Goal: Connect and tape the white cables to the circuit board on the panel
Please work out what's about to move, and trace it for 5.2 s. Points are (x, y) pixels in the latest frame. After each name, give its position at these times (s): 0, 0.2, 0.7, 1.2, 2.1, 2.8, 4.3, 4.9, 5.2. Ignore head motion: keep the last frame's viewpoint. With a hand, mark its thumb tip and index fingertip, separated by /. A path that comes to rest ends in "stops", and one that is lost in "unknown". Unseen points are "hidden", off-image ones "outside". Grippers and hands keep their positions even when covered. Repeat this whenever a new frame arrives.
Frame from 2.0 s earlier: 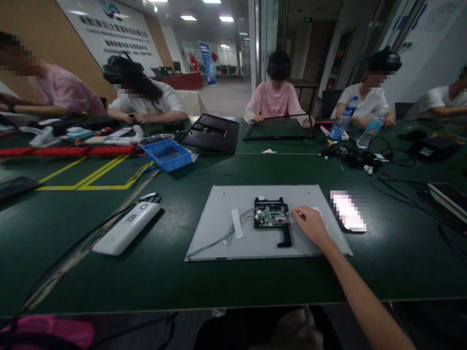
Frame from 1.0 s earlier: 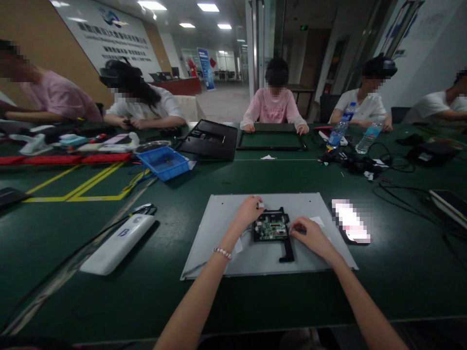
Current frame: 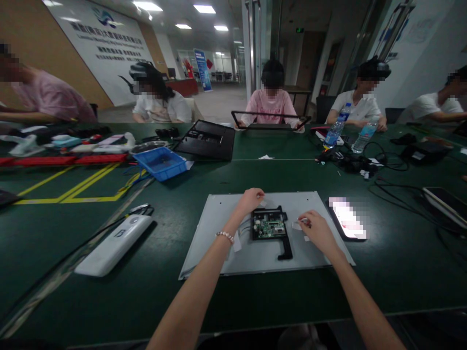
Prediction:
long white tape strip: (236, 240) (236, 240) (234, 238) (227, 217) (227, 222) stops
left hand: (262, 198)/(265, 197) (250, 202)/(251, 197) (226, 224)/(236, 221) (228, 217)/(232, 211) (261, 201)/(267, 198) (265, 233)/(263, 203) (264, 237)/(258, 204) (267, 236)/(260, 201) (278, 241)/(284, 219)
right hand: (303, 223)/(298, 222) (302, 222)/(298, 222) (299, 227)/(293, 221) (300, 228)/(294, 223) (302, 225)/(298, 223) (297, 230)/(293, 223) (264, 209)/(263, 212) (293, 215)/(289, 209) (303, 228)/(302, 220)

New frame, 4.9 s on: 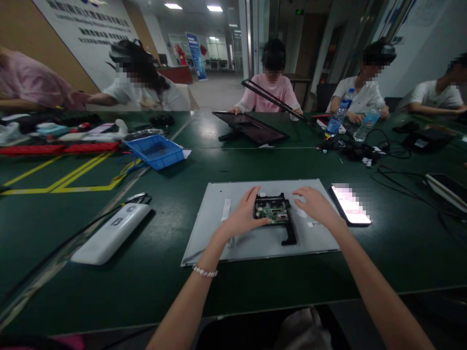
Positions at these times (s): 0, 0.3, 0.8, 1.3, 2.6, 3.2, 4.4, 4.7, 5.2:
long white tape strip: (226, 209) (226, 209) (226, 209) (226, 209) (226, 209) (226, 209) (237, 220) (238, 221) (241, 227)
short white tape piece: (300, 212) (301, 212) (296, 210) (289, 214) (292, 213) (294, 212) (293, 216) stops
left hand: (269, 221)/(261, 186) (281, 226)/(286, 204) (279, 226)/(287, 214) (289, 226)/(292, 213) (267, 204)/(272, 197) (278, 216)/(284, 204) (230, 209)/(232, 209) (232, 213)/(235, 210) (238, 234)/(246, 226)
right hand: (295, 200)/(291, 195) (305, 213)/(303, 206) (302, 210)/(298, 209) (293, 214)/(291, 214) (297, 220)/(290, 211) (298, 218)/(293, 203) (280, 222)/(268, 214) (246, 248)/(238, 241) (246, 254)/(237, 243)

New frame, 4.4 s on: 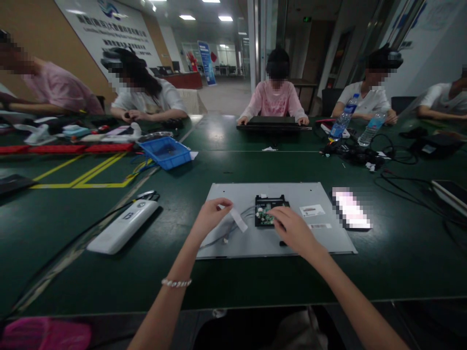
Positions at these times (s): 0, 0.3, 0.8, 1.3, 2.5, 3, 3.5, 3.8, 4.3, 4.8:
long white tape strip: (238, 219) (238, 219) (241, 226) (236, 217) (237, 217) (238, 216) (228, 213) (224, 214) stops
short white tape piece: (291, 217) (290, 218) (290, 218) (290, 218) (292, 215) (293, 217) (301, 214) (302, 211) stops
left hand: (231, 208)/(233, 208) (233, 212)/(237, 209) (238, 232)/(245, 224) (238, 227)/(243, 220) (246, 241)/(249, 240) (239, 238)/(244, 238) (223, 227)/(228, 230) (225, 226)/(226, 229) (264, 198)/(264, 200) (264, 190)/(265, 194)
right hand: (277, 222)/(267, 214) (245, 245)/(237, 238) (244, 251)/(237, 240) (241, 257)/(236, 240) (294, 218)/(291, 214) (295, 222)/(291, 216) (304, 214)/(302, 209) (302, 211)/(297, 207) (285, 227)/(276, 214) (284, 225)/(275, 213)

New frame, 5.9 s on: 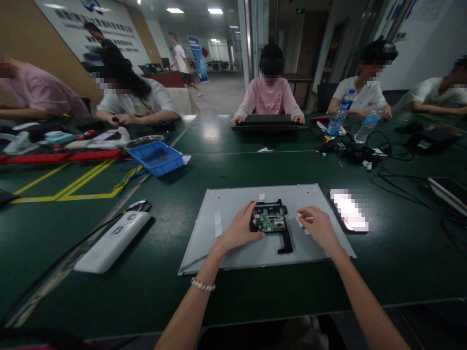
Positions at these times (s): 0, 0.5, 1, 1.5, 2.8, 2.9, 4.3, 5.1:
small white tape square: (261, 196) (261, 196) (262, 197) (268, 197) (287, 201) (287, 201) (280, 199) (271, 202)
right hand: (301, 218)/(297, 214) (300, 215)/(296, 211) (266, 201)/(262, 199) (269, 196)/(270, 198) (299, 210)/(295, 206) (296, 208)/(292, 203) (280, 197)/(279, 198) (275, 203)/(274, 205)

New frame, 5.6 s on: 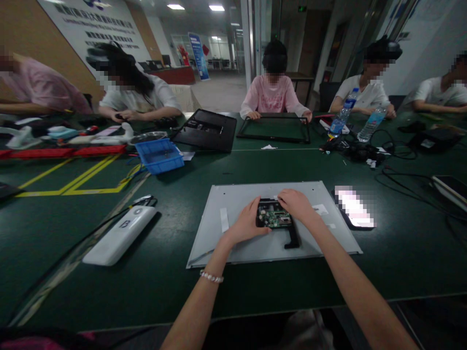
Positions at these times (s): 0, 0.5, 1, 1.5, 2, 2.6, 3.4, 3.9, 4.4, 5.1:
long white tape strip: (224, 220) (224, 220) (224, 220) (224, 220) (224, 220) (224, 219) (223, 217) (215, 217) (224, 218) (241, 231)
short white tape piece: hidden (303, 211) (301, 212) (295, 217) stops
left hand: (269, 231)/(261, 196) (269, 230)/(261, 194) (276, 232)/(278, 200) (291, 232)/(295, 217) (294, 232)/(297, 221) (253, 204)/(255, 195) (224, 218)/(230, 208) (218, 210)/(224, 208) (224, 212)/(229, 211) (234, 219)/(237, 218)
right hand: (280, 200)/(280, 201) (307, 209)/(301, 204) (305, 210)/(303, 209) (299, 215)/(296, 214) (299, 218)/(295, 214) (304, 215)/(298, 213) (300, 222)/(294, 218) (303, 218)/(298, 216) (299, 219)/(293, 213) (302, 219)/(296, 210)

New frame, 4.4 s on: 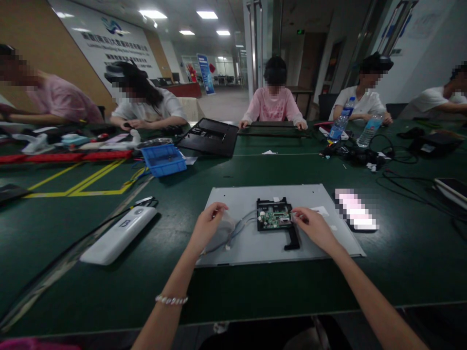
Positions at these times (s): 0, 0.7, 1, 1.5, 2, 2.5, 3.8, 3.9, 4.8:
long white tape strip: (223, 217) (239, 230) (239, 229) (237, 224) (238, 225) (237, 222) (237, 222) (236, 221) (227, 214)
short white tape piece: (294, 216) (294, 217) (295, 217) (295, 217) (296, 217) (296, 216) (298, 202) stops
left hand: (223, 210)/(228, 210) (233, 218)/(236, 217) (234, 219)/(236, 210) (244, 227)/(244, 219) (242, 225)/(247, 217) (288, 229)/(290, 207) (287, 226)/(288, 206) (271, 211)/(271, 197) (231, 203)/(233, 204)
right hand: (298, 219)/(292, 213) (301, 219)/(295, 211) (301, 219)/(295, 211) (300, 222)/(294, 215) (301, 222)/(295, 215) (302, 220)/(299, 217) (305, 199)/(297, 199) (306, 199)/(297, 198) (299, 202)/(293, 198)

